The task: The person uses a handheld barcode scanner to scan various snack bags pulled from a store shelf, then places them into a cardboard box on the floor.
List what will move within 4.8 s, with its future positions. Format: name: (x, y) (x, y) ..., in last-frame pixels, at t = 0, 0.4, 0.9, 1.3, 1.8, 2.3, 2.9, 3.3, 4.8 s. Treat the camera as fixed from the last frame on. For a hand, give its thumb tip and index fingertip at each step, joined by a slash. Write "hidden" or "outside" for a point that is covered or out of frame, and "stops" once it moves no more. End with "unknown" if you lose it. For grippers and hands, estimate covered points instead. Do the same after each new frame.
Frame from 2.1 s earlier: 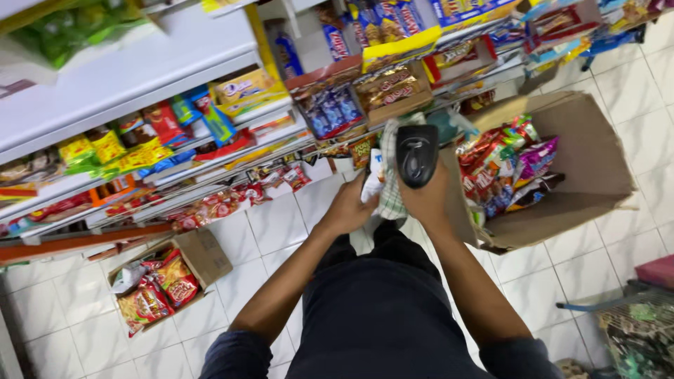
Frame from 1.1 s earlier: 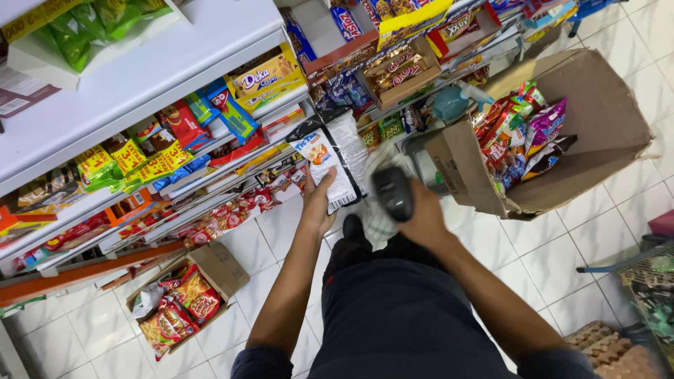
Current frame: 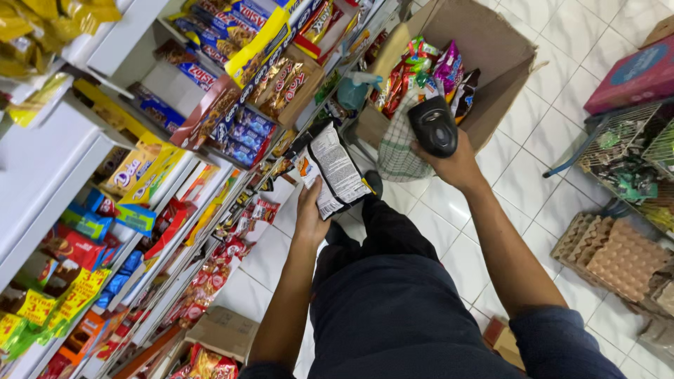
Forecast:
black handheld barcode scanner: (434, 126) (418, 90) (409, 110) (371, 180) (359, 168) (344, 84) outside hidden hidden
white and green checkered cloth: (401, 145) (397, 126) (383, 114) (399, 115) stops
black Tic Tac snack bag: (330, 168) (355, 155) (347, 143) (311, 144) (298, 146) (243, 122) outside hidden hidden
left hand: (316, 180)/(323, 169) (340, 167)/(342, 157) (341, 159)/(334, 150) (320, 158)/(302, 148) (327, 166)/(292, 147) (238, 174)/(191, 135) (100, 179)/outside unknown
right hand: (412, 149)/(422, 140) (420, 115)/(425, 92) (405, 127)/(411, 109) (373, 204)/(368, 189) (341, 189)/(347, 165) (315, 128)/(308, 74) (217, 60)/outside unknown

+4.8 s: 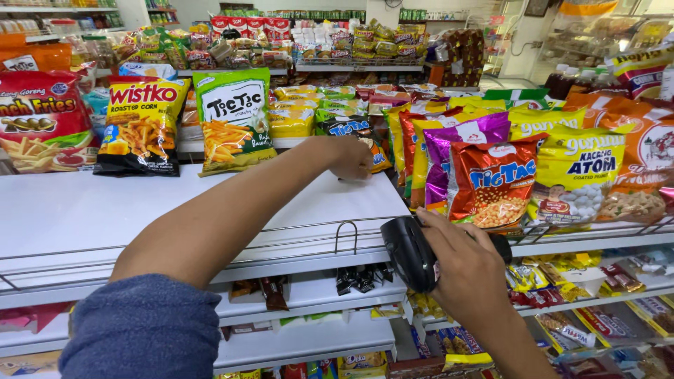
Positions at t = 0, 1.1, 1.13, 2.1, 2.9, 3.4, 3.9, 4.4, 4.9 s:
black handheld barcode scanner: (411, 253) (409, 238) (412, 240) outside outside outside outside outside outside
left hand: (364, 180)/(356, 177) (417, 188)/(410, 197) (418, 192)/(410, 199) outside outside outside outside outside outside
right hand: (419, 259)/(420, 231) (419, 253)/(422, 216) (420, 255)/(425, 219) outside outside outside outside outside outside

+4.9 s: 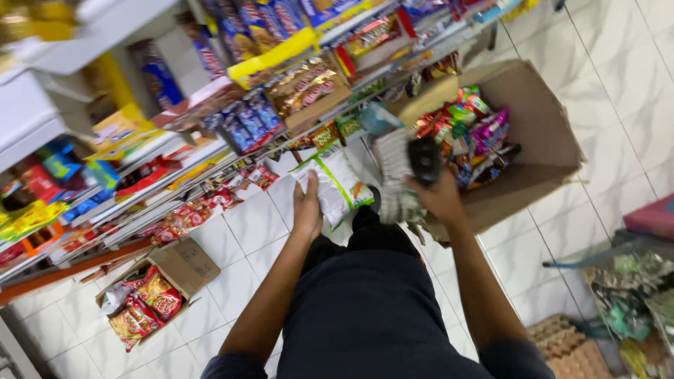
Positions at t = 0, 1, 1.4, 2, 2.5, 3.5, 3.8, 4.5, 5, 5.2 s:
black handheld barcode scanner: (424, 160) (268, 210) (234, 226) (301, 185) (346, 202) (389, 209) (345, 218) (262, 158) hidden hidden
white and green checkered cloth: (396, 177) (233, 214) (191, 228) (273, 235) (306, 244) (403, 209) (403, 209) (403, 209) hidden hidden
green Tic Tac snack bag: (333, 185) (177, 214) (146, 245) (206, 245) (277, 232) (306, 216) (284, 218) (23, 307) hidden hidden
left hand: (311, 174)/(316, 168) (209, 198)/(210, 179) (223, 217)/(206, 195) (223, 197)/(242, 183) (279, 203)/(302, 199) (324, 198)/(315, 179) (311, 202)/(301, 183) (118, 256)/(66, 248) unknown
right hand: (406, 181)/(415, 165) (274, 224)/(269, 206) (237, 239)/(227, 221) (285, 212)/(284, 186) (327, 223)/(333, 204) (372, 223)/(376, 219) (331, 238)/(338, 235) (234, 202)/(234, 134) unknown

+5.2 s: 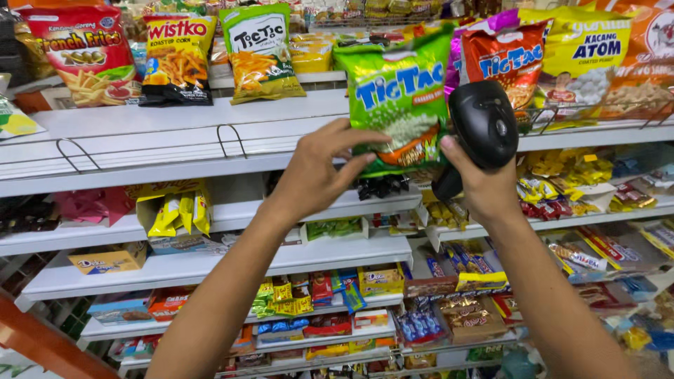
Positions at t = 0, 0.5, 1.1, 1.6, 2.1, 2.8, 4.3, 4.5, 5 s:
black handheld barcode scanner: (482, 126) (431, 96) (411, 121) (406, 123) (404, 123) (408, 121) outside outside outside
green Tic Tac snack bag: (398, 102) (384, 12) (357, 59) (361, 60) (371, 60) (371, 60) hidden hidden hidden
left hand: (373, 160)/(387, 136) (363, 57)/(374, 40) (350, 110)/(354, 87) (366, 109)/(367, 90) (368, 119)/(368, 97) (394, 89)/(381, 94) outside outside outside
right hand: (444, 145)/(455, 126) (411, 120)/(426, 105) (401, 141)/(409, 116) (397, 144)/(405, 103) (398, 145)/(402, 111) (398, 141)/(408, 115) outside outside outside

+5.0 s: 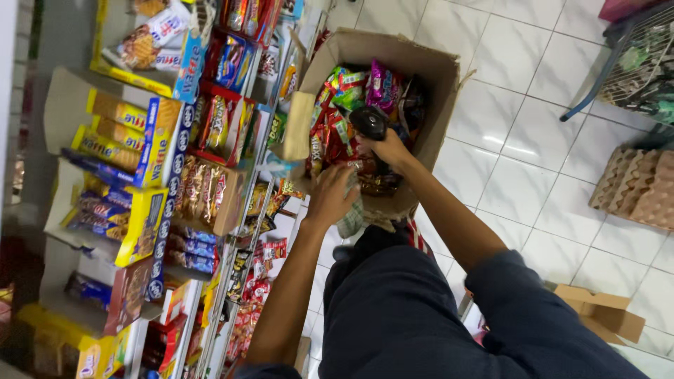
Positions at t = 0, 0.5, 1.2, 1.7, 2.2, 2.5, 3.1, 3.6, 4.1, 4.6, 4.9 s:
black handheld barcode scanner: (369, 122) (368, 98) (373, 138) (343, 135) (333, 162) (336, 160) (342, 161) (330, 168) (272, 240) (308, 244) (311, 227)
white and green checkered cloth: (351, 214) (353, 192) (360, 203) hidden hidden hidden (342, 193) (319, 210) (270, 267) (283, 265) (296, 264)
purple Tic Tac snack bag: (382, 85) (386, 73) (332, 132) (316, 188) (316, 212) (317, 210) (308, 221) (293, 240) (270, 273) (251, 293) (260, 291)
left hand: (357, 187)/(353, 167) (360, 186)/(357, 173) (359, 151)/(331, 134) (310, 187)/(318, 172) (297, 204)/(304, 196) (287, 204)/(298, 191) (296, 227)/(314, 199) (297, 246)/(293, 219) (292, 264)/(290, 239) (253, 277)/(260, 252) (264, 272)/(269, 248)
right hand: (358, 139)/(359, 130) (359, 112)/(368, 93) (371, 160)/(367, 155) (340, 162)/(332, 146) (336, 195)/(325, 180) (337, 190)/(324, 171) (347, 187)/(344, 173) (327, 202)/(323, 184) (273, 262)/(265, 242) (301, 268)/(299, 245) (303, 252)/(303, 234)

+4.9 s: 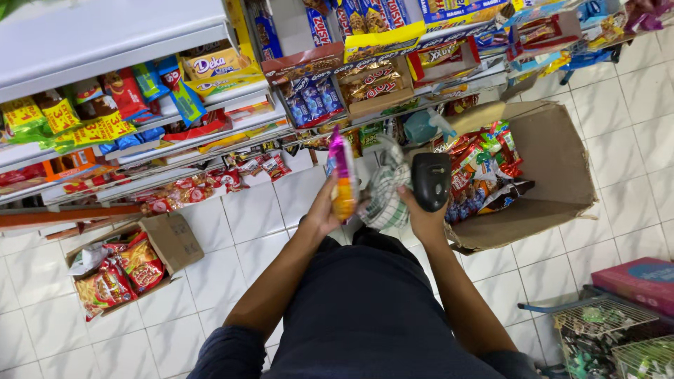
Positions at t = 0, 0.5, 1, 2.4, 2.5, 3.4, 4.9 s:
black handheld barcode scanner: (431, 180) (376, 200) (456, 170) (336, 185) (316, 196) (278, 243) (324, 78)
white and green checkered cloth: (386, 189) (396, 163) (423, 187) (420, 187) (420, 187) (420, 187) hidden
purple Tic Tac snack bag: (341, 175) (351, 173) (371, 182) (300, 183) (282, 192) (228, 192) (193, 78)
left hand: (339, 171)/(353, 164) (360, 188)/(354, 160) (367, 181)/(360, 167) (296, 191)/(299, 189) (284, 189)/(294, 190) (229, 199)/(228, 186) (164, 166)/(165, 159)
right hand: (401, 188)/(413, 179) (374, 211)/(385, 181) (437, 177)/(454, 173) (319, 209)/(324, 194) (305, 221)/(310, 201) (270, 272)/(282, 264) (289, 123)/(286, 67)

